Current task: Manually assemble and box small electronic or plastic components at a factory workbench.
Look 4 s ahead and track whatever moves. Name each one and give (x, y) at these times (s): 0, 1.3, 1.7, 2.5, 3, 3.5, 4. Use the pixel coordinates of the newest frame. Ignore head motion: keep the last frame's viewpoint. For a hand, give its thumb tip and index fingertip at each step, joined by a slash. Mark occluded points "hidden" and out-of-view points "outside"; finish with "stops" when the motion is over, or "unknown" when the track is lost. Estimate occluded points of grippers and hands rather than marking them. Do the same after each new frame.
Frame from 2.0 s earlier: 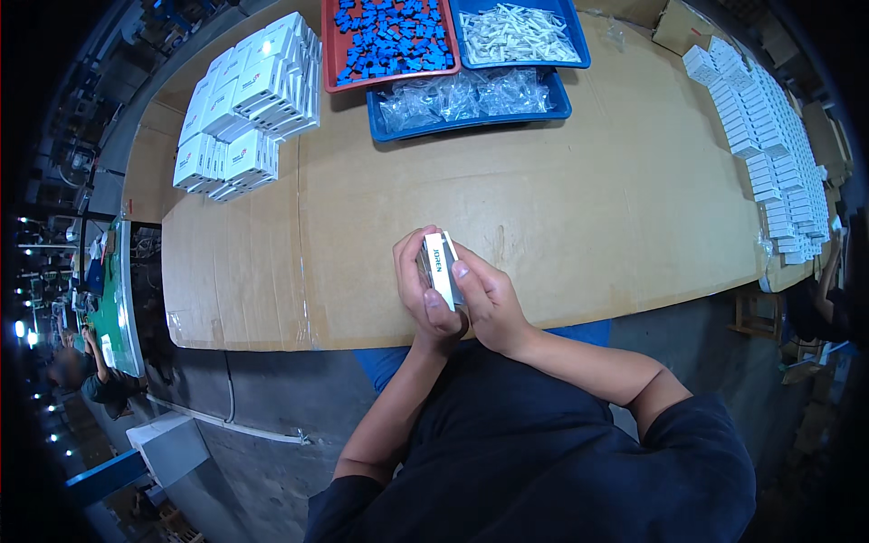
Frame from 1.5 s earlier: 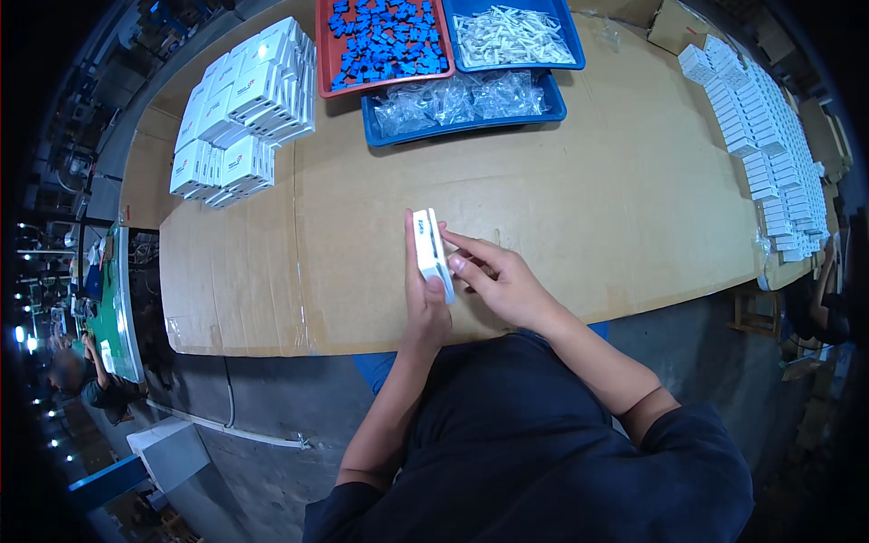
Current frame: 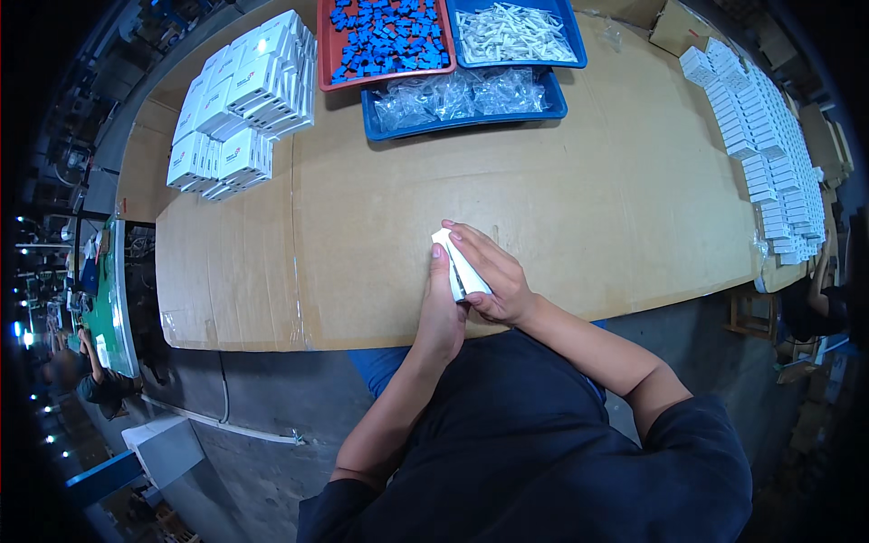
white plastic box base with molded interior: (449, 269) (419, 253) (422, 254) (437, 250) (423, 244) (420, 249) (424, 251)
white square plastic cover: (464, 267) (436, 248) (437, 248) (451, 248) (439, 241) (433, 247) (439, 250)
left hand: (429, 246)/(465, 238) (416, 245)/(427, 233) (417, 245)/(438, 238) (449, 259)/(409, 212) (420, 244)/(413, 202) (406, 266)/(406, 209) (431, 272)/(391, 208)
right hand: (465, 299)/(454, 235) (454, 278)/(440, 242) (457, 273)/(445, 240) (469, 235)/(454, 228) (446, 273)/(444, 227) (444, 282)/(440, 242) (460, 248)/(445, 221)

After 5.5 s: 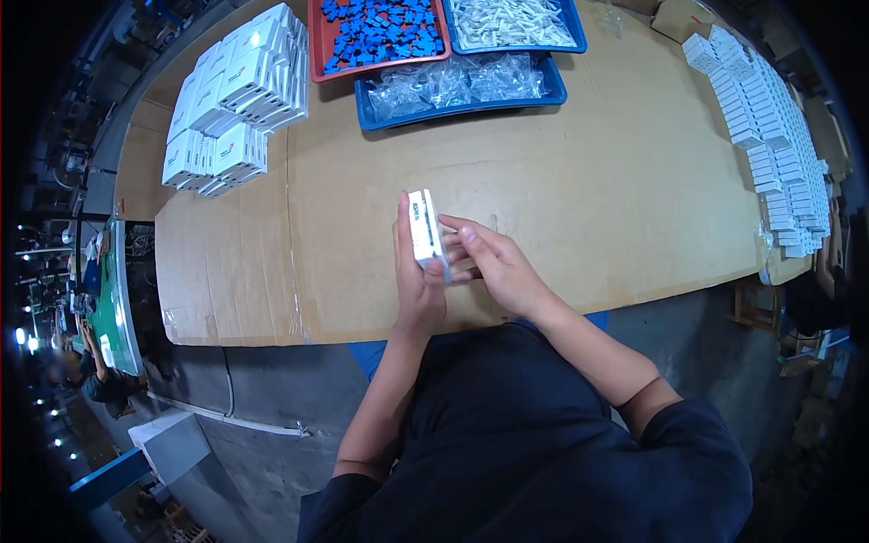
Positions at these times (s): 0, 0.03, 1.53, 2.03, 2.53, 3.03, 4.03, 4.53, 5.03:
white plastic box base with molded interior: (422, 235) (417, 236) (444, 249) (412, 236) (422, 237) (422, 237) (443, 232) (411, 228) (416, 237)
white square plastic cover: (436, 233) (434, 236) (463, 248) (433, 237) (436, 232) (433, 231) (455, 223) (426, 229) (432, 233)
left hand: (430, 254)/(406, 190) (416, 250)/(405, 193) (419, 232)/(465, 222) (403, 227)/(428, 213) (420, 232)/(433, 216) (416, 230)/(438, 225) (462, 261)/(421, 187) (399, 254)/(398, 192) (401, 264)/(405, 197)
right hand: (457, 235)/(440, 222) (454, 243)/(444, 218) (462, 270)/(449, 217) (459, 265)/(440, 221) (453, 261)/(444, 221) (450, 258)/(442, 228) (459, 241)/(454, 205) (435, 270)/(434, 222) (444, 269)/(438, 227)

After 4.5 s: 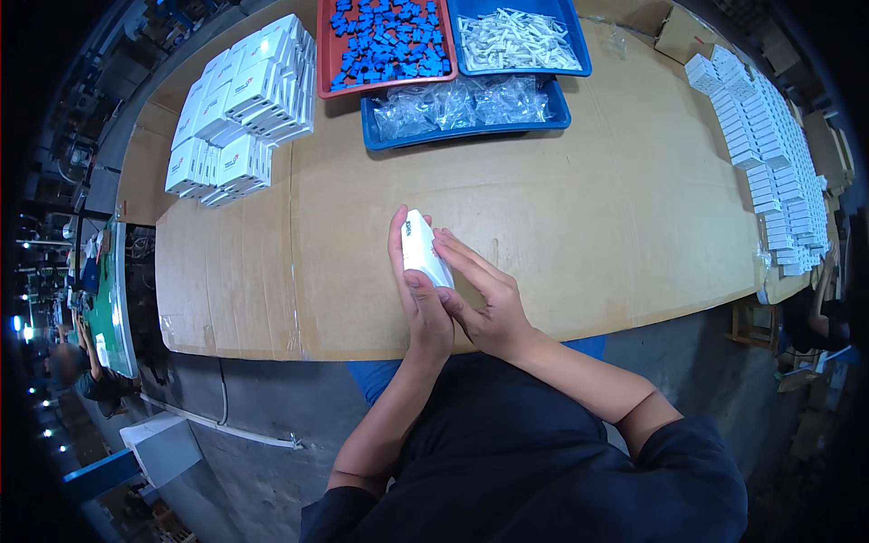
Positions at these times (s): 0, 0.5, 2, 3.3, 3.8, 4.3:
white plastic box base with molded interior: (415, 251) (420, 261) (422, 265) (465, 255) (429, 252) (433, 254)
white square plastic cover: (430, 252) (436, 256) (435, 262) (473, 246) (448, 254) (441, 249)
left hand: (403, 277)/(402, 214) (405, 288)/(409, 219) (417, 294)/(405, 229) (446, 254)/(469, 235) (431, 245)/(441, 232) (436, 249)/(440, 237)
right hand: (437, 293)/(437, 245) (447, 292)/(441, 251) (438, 268)/(422, 244) (480, 255)/(462, 228) (465, 284)/(453, 245) (464, 279)/(452, 245)

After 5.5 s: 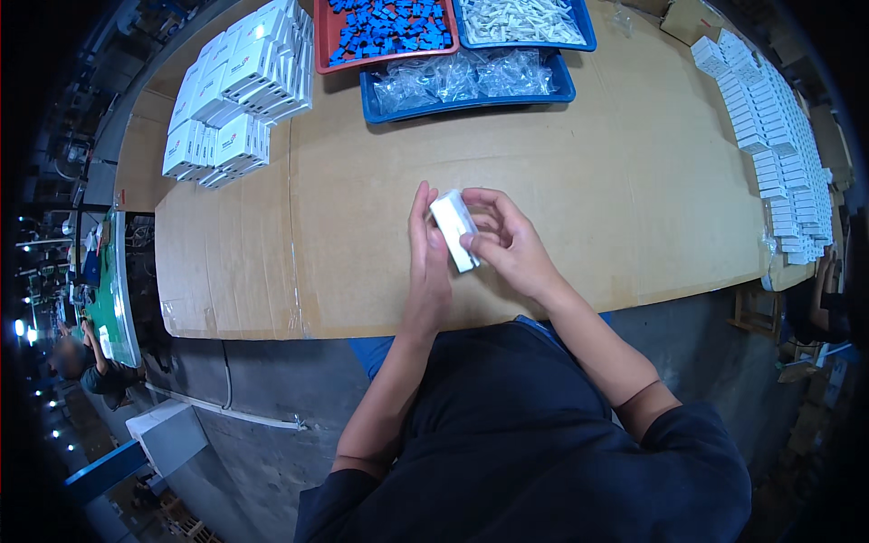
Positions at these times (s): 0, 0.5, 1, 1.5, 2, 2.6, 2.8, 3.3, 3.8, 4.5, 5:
white plastic box base with molded interior: (452, 232) (412, 231) (424, 251) (427, 237) (437, 224) (439, 198) stops
white square plastic cover: (464, 225) (427, 230) (449, 226) (474, 213) (506, 225) (504, 183) stops
small clear plastic bag: hidden hidden hidden hidden hidden hidden hidden (477, 81) (441, 205) (434, 220) (437, 223)
left hand: (449, 239)/(429, 187) (385, 244)/(401, 189) (374, 258)/(404, 199) (382, 227)/(413, 192) (436, 257)/(432, 233) (450, 230)/(445, 205) (448, 230)/(437, 198) (436, 228)/(426, 201) (447, 192)/(449, 196) (417, 199)/(429, 203) (432, 205)/(439, 215)
right hand: (463, 238)/(459, 201) (434, 268)/(437, 221) (452, 266)/(448, 225) (485, 220)/(483, 191) (537, 254)/(536, 246) (507, 153)/(505, 145) (485, 91)/(491, 90) (473, 85)/(480, 86) (470, 187)/(472, 191) (453, 214)/(448, 212) (456, 211)/(449, 207)

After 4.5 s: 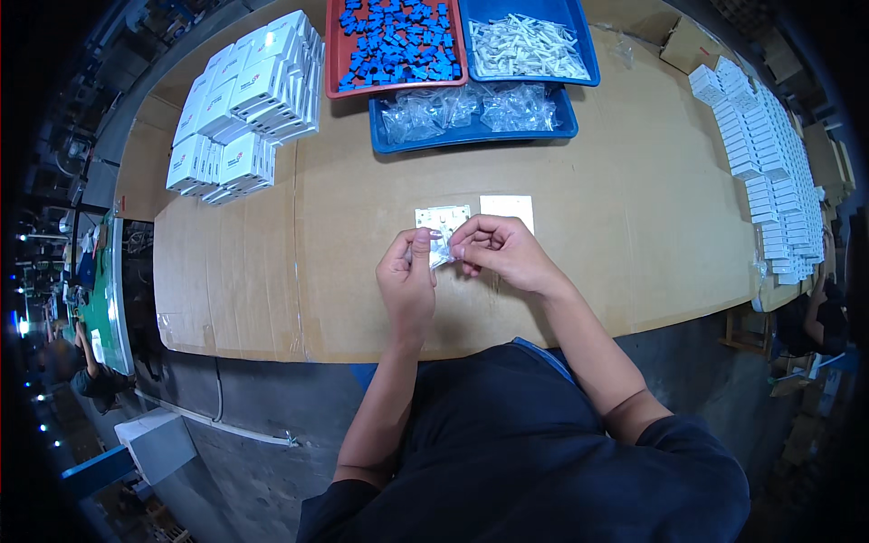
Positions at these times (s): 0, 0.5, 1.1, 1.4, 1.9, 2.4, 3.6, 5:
small clear plastic bag: (439, 252) (442, 256) (449, 256) (444, 261) (440, 260) (446, 260) (460, 263) (472, 281)
left hand: (424, 233)/(435, 235) (438, 239)/(443, 247) (434, 237)/(447, 254) (438, 239)/(446, 251) (436, 241)/(439, 244) (431, 243)/(437, 247) (476, 277)/(473, 248) (459, 253)/(489, 252)
right hand: (457, 248)/(452, 245) (460, 245)/(453, 240) (456, 272)/(449, 256) (455, 275)/(458, 261) (457, 271)/(461, 265) (466, 256)/(466, 255) (477, 269)/(470, 263) (482, 242)/(471, 256)

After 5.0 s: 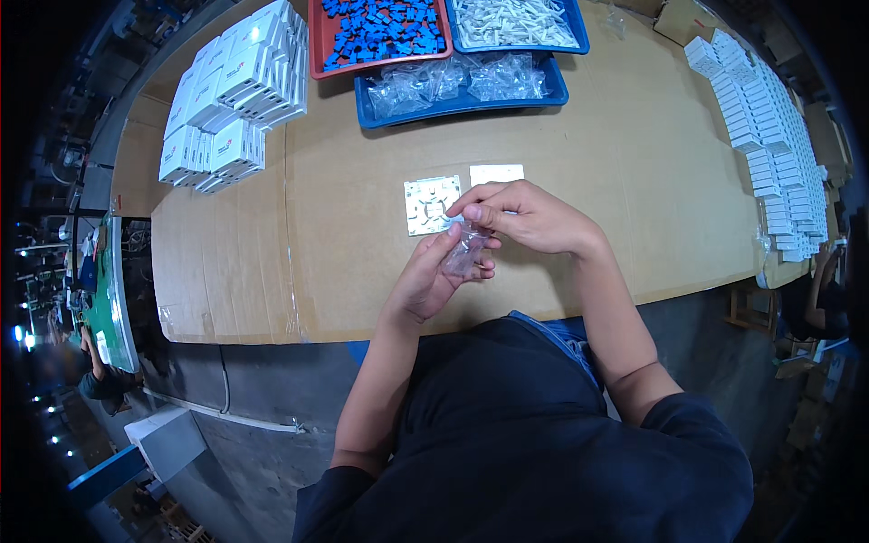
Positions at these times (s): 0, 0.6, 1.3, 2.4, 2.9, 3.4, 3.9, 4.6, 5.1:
small metal screws: hidden hidden hidden (545, 0) (529, 2) (478, 222) (471, 260) hidden hidden
left hand: (449, 223)/(480, 222) (443, 228)/(476, 226) (434, 229)/(471, 231) (443, 231)/(478, 228) (437, 233)/(475, 236) (446, 229)/(483, 234) (455, 233)/(483, 242) (455, 232)/(481, 231) (441, 229)/(482, 233)
right hand: (470, 210)/(460, 225) (449, 239)/(447, 248) (545, 20)/(540, 16) (545, 7)/outside (535, 0)/outside (491, 215)/(483, 209) (479, 248)/(475, 251) (455, 238)/(458, 250) (472, 192)/(463, 200)

